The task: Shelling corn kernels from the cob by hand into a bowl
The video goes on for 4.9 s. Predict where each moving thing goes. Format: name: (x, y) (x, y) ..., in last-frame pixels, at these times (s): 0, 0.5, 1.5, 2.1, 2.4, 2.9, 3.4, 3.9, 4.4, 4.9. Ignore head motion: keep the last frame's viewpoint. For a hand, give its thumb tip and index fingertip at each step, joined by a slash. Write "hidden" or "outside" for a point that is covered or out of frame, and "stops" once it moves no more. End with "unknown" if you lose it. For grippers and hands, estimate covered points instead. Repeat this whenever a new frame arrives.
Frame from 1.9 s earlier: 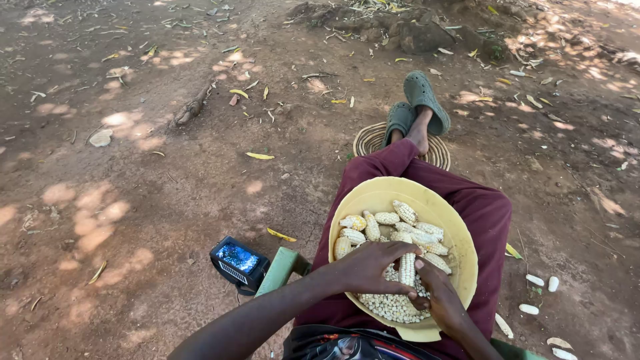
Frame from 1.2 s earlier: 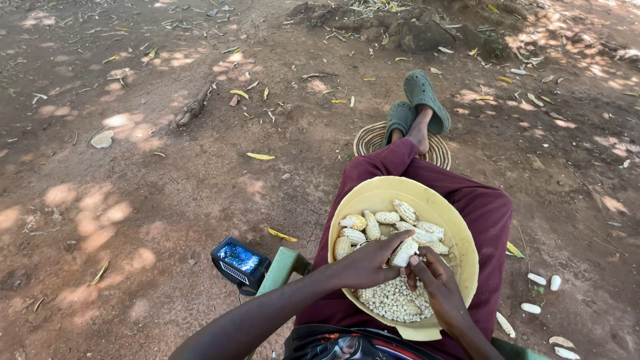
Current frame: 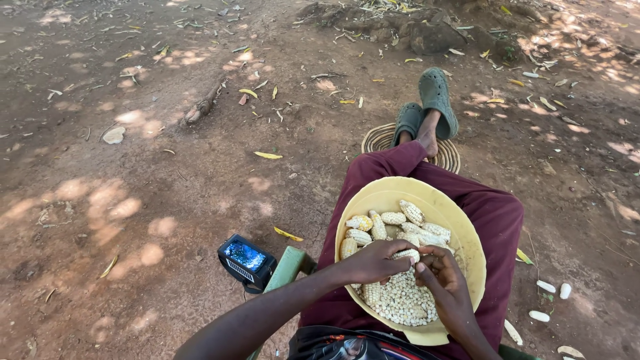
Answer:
left hand: (413, 260)/(420, 257) (418, 269)/(413, 258) (418, 263)/(416, 254) (408, 264)/(412, 251) (410, 265)/(412, 249) (418, 270)/(421, 248) (410, 271)/(412, 259) (420, 277)/(425, 252) (410, 273)/(409, 257) (416, 274)/(418, 253)

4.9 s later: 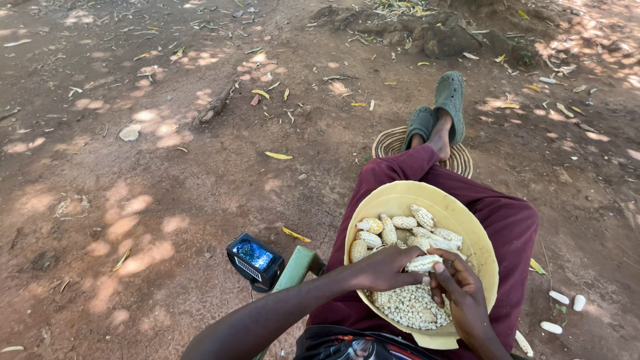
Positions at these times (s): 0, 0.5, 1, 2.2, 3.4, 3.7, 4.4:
left hand: (427, 278)/(429, 257) (424, 278)/(419, 262) (415, 277)/(417, 258) (429, 261)/(432, 254) (428, 262)/(436, 257) (429, 272)/(429, 256) (427, 260)/(432, 262)
right hand: (437, 265)/(429, 250) (439, 266)/(430, 249) (435, 268)/(427, 252) (428, 271)/(424, 260) (436, 265)/(422, 271) (433, 269)/(424, 257) (433, 268)/(422, 272)

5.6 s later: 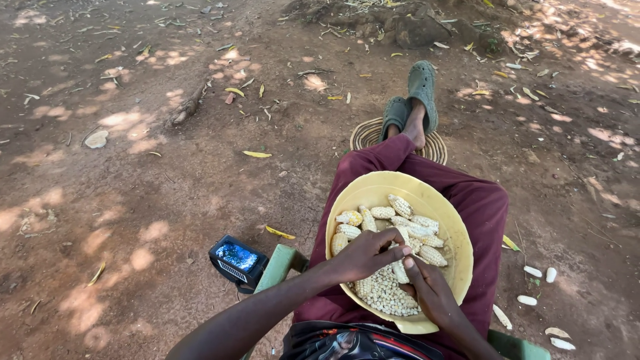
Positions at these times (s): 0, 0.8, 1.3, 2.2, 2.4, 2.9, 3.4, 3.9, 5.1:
white corn cob: (400, 262) (404, 263) (406, 256) (414, 267) (414, 268) (412, 263) (412, 263) (414, 269) (411, 262)
left hand: (409, 250)/(400, 253) (410, 249)/(407, 254) (413, 275)/(418, 242) (419, 294)/(427, 246) (419, 295)/(428, 244) (419, 287)/(423, 241) (418, 288)/(426, 244) (415, 292)/(427, 244) (420, 287)/(414, 249)
right hand: (405, 259)/(389, 270) (410, 255)/(394, 260) (415, 258)/(410, 267) (422, 249)/(419, 278) (423, 248)/(427, 277) (419, 250)/(408, 266) (421, 249)/(408, 263) (425, 248)/(420, 271) (418, 250)/(409, 272)

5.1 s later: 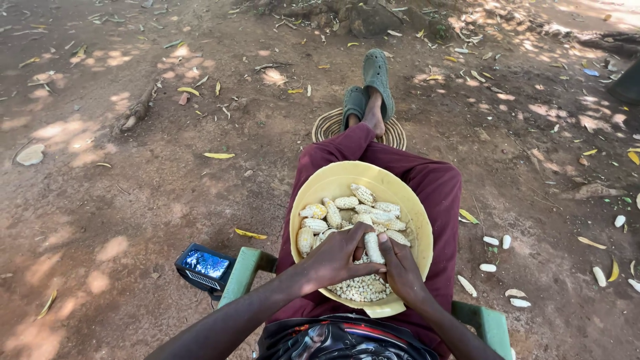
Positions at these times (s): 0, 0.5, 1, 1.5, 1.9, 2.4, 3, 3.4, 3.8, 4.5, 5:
left hand: (383, 272)/(376, 235) (378, 268)/(374, 235) (382, 271)/(377, 235) (378, 264)/(372, 231) (375, 264)/(372, 230) (375, 261)/(376, 220) (372, 263)/(381, 223) (373, 265)/(383, 228) (367, 239)/(379, 221) (363, 233)/(373, 225) (364, 235)/(371, 226)
right hand: (380, 236)/(374, 259) (380, 236)/(379, 258) (380, 234)/(380, 254) (379, 235)/(378, 268) (379, 234)/(380, 263) (375, 244)/(385, 252) (377, 244)/(369, 252) (367, 252)/(377, 261) (374, 242)/(366, 246) (364, 251)/(358, 235) (365, 248)/(355, 243)

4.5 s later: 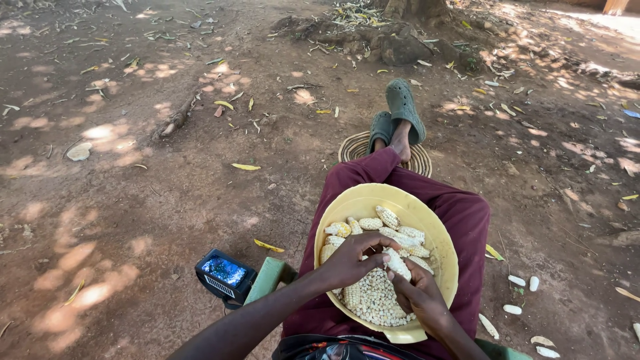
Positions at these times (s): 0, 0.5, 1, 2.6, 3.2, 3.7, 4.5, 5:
white corn cob: (396, 264) (392, 261) (394, 268) (471, 279) (403, 261) (387, 259) (380, 258) (379, 255)
left hand: (390, 254)/(400, 248) (390, 257)/(398, 248) (394, 267)/(399, 255) (465, 276)/(475, 265) (407, 261)/(405, 252) (390, 255)/(393, 257) (389, 267)/(383, 258) (391, 262)/(384, 256)
right hand: (388, 273)/(382, 256) (389, 269)/(379, 264) (383, 276)/(383, 250) (477, 289)/(465, 283) (405, 270)/(407, 258) (395, 267)/(397, 248) (394, 268)/(393, 254) (396, 269)/(393, 257)

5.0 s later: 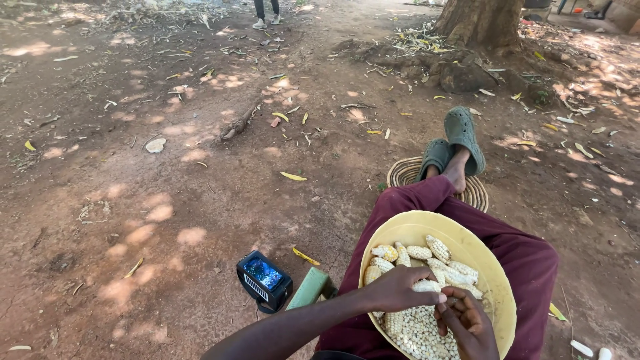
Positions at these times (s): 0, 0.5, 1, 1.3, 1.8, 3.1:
left hand: (443, 298)/(433, 290) (438, 290)/(439, 291) (436, 294)/(438, 290) (444, 289)/(427, 290) (441, 285)/(410, 285) (434, 292)/(435, 283)
right hand: (443, 306)/(440, 292) (442, 306)/(440, 291) (440, 306)/(438, 290) (439, 307)/(435, 292) (437, 307)/(432, 294) (433, 309)/(427, 297)

